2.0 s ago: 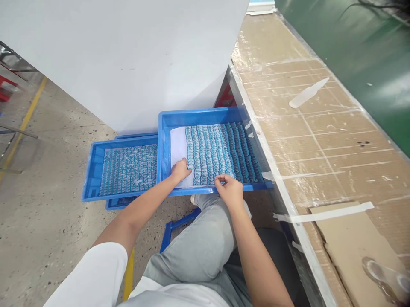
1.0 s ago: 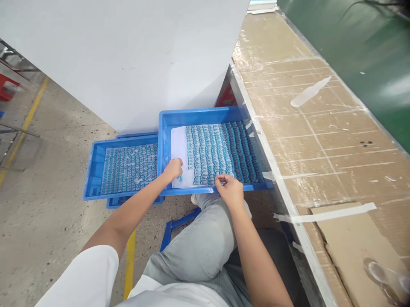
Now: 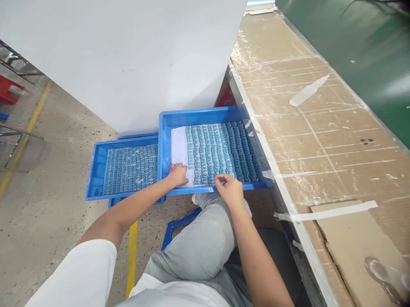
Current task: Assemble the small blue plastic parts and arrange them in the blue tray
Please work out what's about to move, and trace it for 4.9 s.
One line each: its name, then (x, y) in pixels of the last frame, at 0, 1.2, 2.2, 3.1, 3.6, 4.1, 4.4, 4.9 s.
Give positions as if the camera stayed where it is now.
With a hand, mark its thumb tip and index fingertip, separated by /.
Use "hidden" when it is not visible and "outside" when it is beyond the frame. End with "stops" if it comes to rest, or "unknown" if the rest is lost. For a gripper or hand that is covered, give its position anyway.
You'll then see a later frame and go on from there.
left hand: (187, 180)/(186, 173) (185, 170)/(184, 168) (188, 171)/(186, 169) (191, 173)/(188, 170) (191, 172)/(189, 169) (192, 172)/(189, 168) (192, 173)/(189, 166) (188, 174)/(187, 172)

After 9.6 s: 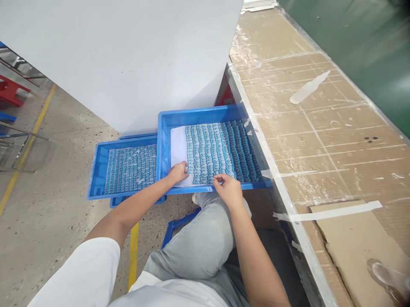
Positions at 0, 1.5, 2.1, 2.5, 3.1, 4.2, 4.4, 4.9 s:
small blue plastic part: (187, 170) hidden hidden hidden (187, 178) stops
left hand: (187, 176)/(188, 167) (188, 168)/(186, 161) (187, 179)/(184, 177) (186, 181)/(184, 176) (188, 180)/(185, 177) (188, 172)/(186, 167) (182, 177)/(185, 175) (181, 176)/(184, 176)

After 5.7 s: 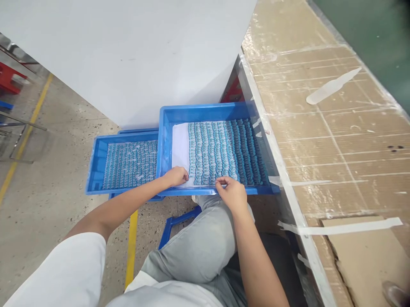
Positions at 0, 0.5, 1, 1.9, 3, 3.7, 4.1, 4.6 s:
left hand: (184, 181)/(188, 182) (183, 183)/(187, 183) (185, 182)/(190, 183) (188, 183)/(188, 181) (187, 184)/(187, 181) (188, 182)/(187, 180) (189, 181)/(188, 180) (181, 167)/(184, 165)

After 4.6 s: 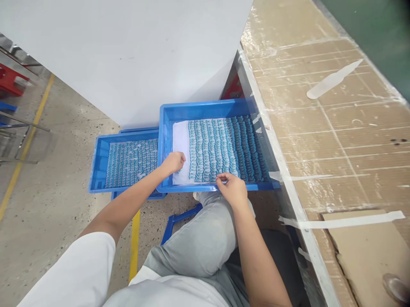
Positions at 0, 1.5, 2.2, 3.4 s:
left hand: (181, 164)/(184, 163) (187, 182)/(185, 180) (186, 183)/(187, 178) (191, 184)/(188, 179)

